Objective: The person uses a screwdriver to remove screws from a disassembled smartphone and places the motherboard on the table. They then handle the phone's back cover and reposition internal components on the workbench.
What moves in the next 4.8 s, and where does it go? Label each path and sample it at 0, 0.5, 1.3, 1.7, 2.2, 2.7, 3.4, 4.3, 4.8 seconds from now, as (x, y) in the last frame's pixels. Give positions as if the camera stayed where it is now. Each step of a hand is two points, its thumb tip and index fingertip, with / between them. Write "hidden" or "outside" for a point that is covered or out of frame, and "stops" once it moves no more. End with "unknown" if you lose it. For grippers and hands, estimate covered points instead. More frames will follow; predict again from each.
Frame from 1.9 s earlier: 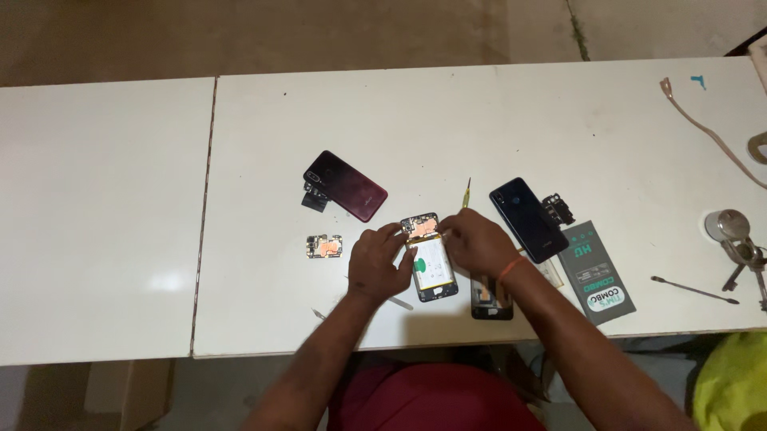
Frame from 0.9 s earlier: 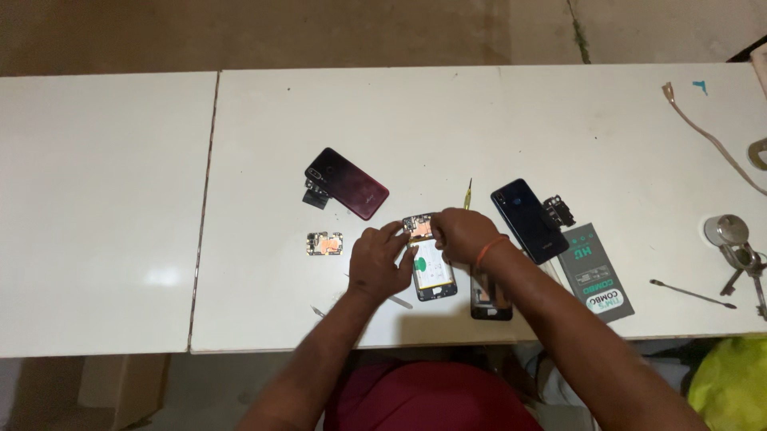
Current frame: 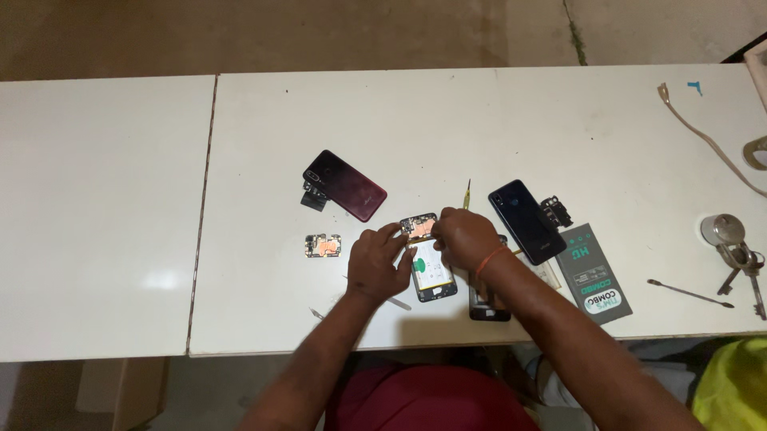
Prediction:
right hand: (443, 248)/(438, 240) (444, 248)/(441, 245) (440, 250)/(441, 246) (438, 253)/(442, 246) (438, 251)/(437, 234) (439, 250)/(432, 242) (441, 253)/(438, 247) (416, 272)/(429, 274) (432, 262)/(440, 268)

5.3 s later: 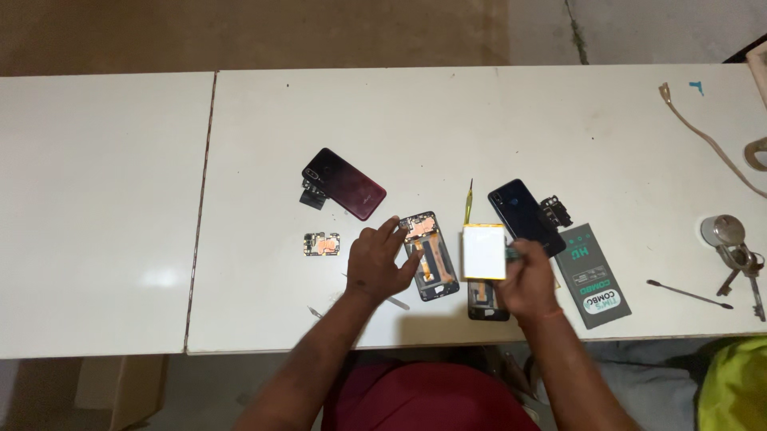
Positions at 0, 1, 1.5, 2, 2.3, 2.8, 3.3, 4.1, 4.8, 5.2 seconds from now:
white phone battery with green tab: (484, 251) (500, 276) (492, 278) stops
motherboard with copper foil: (419, 225) (419, 225) (419, 225) (419, 225) (419, 225) (416, 230) (411, 227) (426, 211) (492, 228) (495, 231)
right hand: (509, 245)/(499, 243) (483, 287)/(494, 278) (363, 272)/(361, 265) (328, 252)/(336, 237) (343, 235)/(339, 221) (426, 240)/(420, 221) (416, 226)/(417, 215) (439, 206)/(439, 202) (506, 225)/(503, 215) (480, 259)/(486, 256)

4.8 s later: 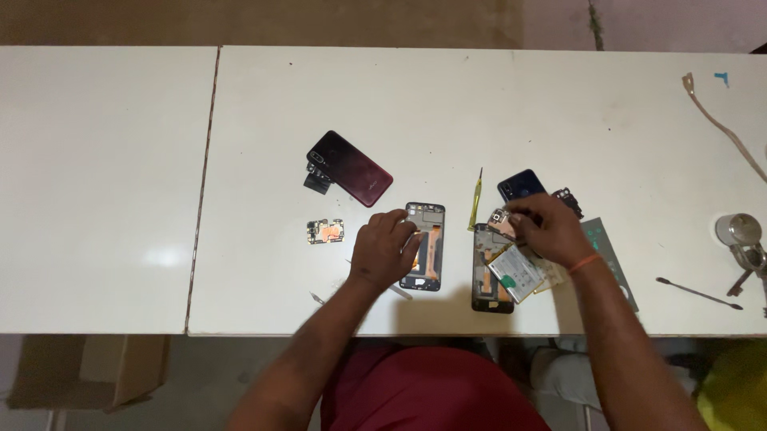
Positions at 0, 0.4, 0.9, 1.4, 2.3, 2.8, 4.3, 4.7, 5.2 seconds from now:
motherboard with copper foil: (325, 230) (325, 230) (327, 229) (339, 223) (429, 211) stops
left hand: (419, 238)/(412, 229) (418, 239)/(411, 226) (421, 248)/(415, 223) (423, 246)/(416, 218) (420, 240)/(406, 241) (421, 240)/(405, 246) (421, 239)/(406, 241) (420, 239)/(409, 227) (420, 237)/(410, 225)
right hand: (517, 219)/(514, 208) (489, 253)/(494, 250) (346, 232)/(346, 224) (359, 225)/(358, 218) (443, 210)/(444, 207) (445, 211)/(445, 208) (443, 213)/(444, 206) (441, 211)/(446, 209) (434, 219)/(437, 203)

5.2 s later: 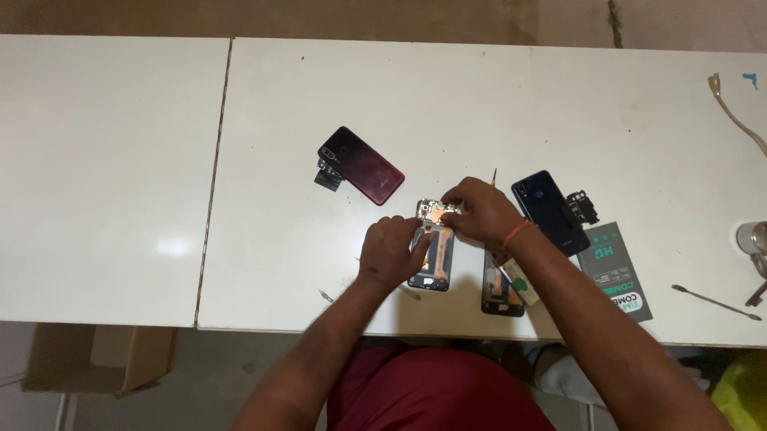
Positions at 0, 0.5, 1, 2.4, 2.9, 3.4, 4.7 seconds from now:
left hand: (429, 237)/(419, 225) (428, 237)/(413, 226) (419, 235)/(412, 215) stops
right hand: (444, 218)/(447, 202) (446, 217)/(443, 201) (437, 220)/(435, 203) (433, 215)/(445, 195) (443, 235)/(437, 217) (446, 225)/(439, 218) (423, 232)/(427, 228)

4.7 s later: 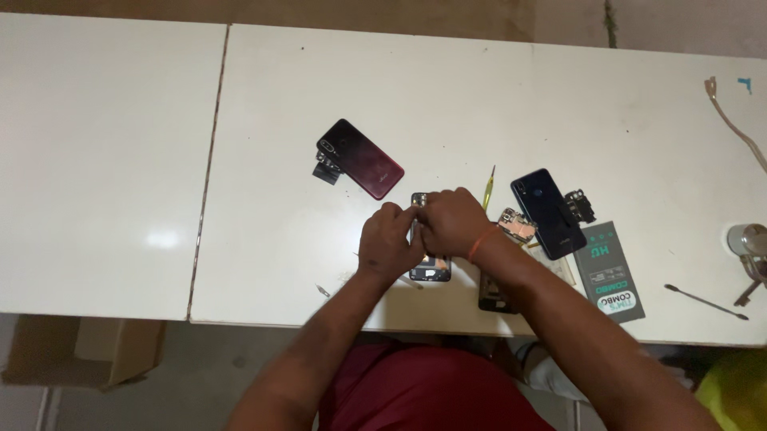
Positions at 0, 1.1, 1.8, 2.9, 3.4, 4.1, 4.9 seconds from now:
right hand: (423, 227)/(427, 224) (419, 240)/(420, 238) (447, 279)/(443, 263) (445, 247)/(443, 219) (449, 236)/(443, 219) (446, 236)/(441, 221) (442, 229)/(443, 221)

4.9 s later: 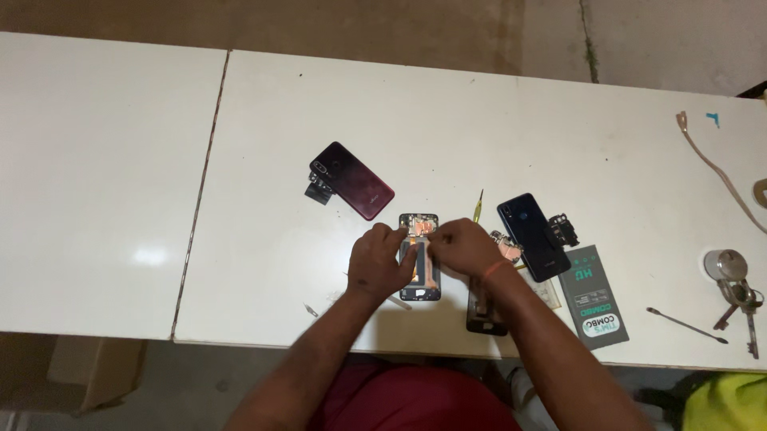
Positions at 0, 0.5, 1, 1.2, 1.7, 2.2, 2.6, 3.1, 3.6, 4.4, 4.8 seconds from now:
yellow screwdriver: (478, 208) (478, 208) (485, 198) (495, 183) (453, 196) (447, 194) (449, 193) stops
right hand: (430, 248)/(432, 241) (456, 237)/(459, 230) (481, 207)/(489, 214) (491, 198)/(496, 192) (461, 205)/(461, 194) (451, 203)/(455, 194) stops

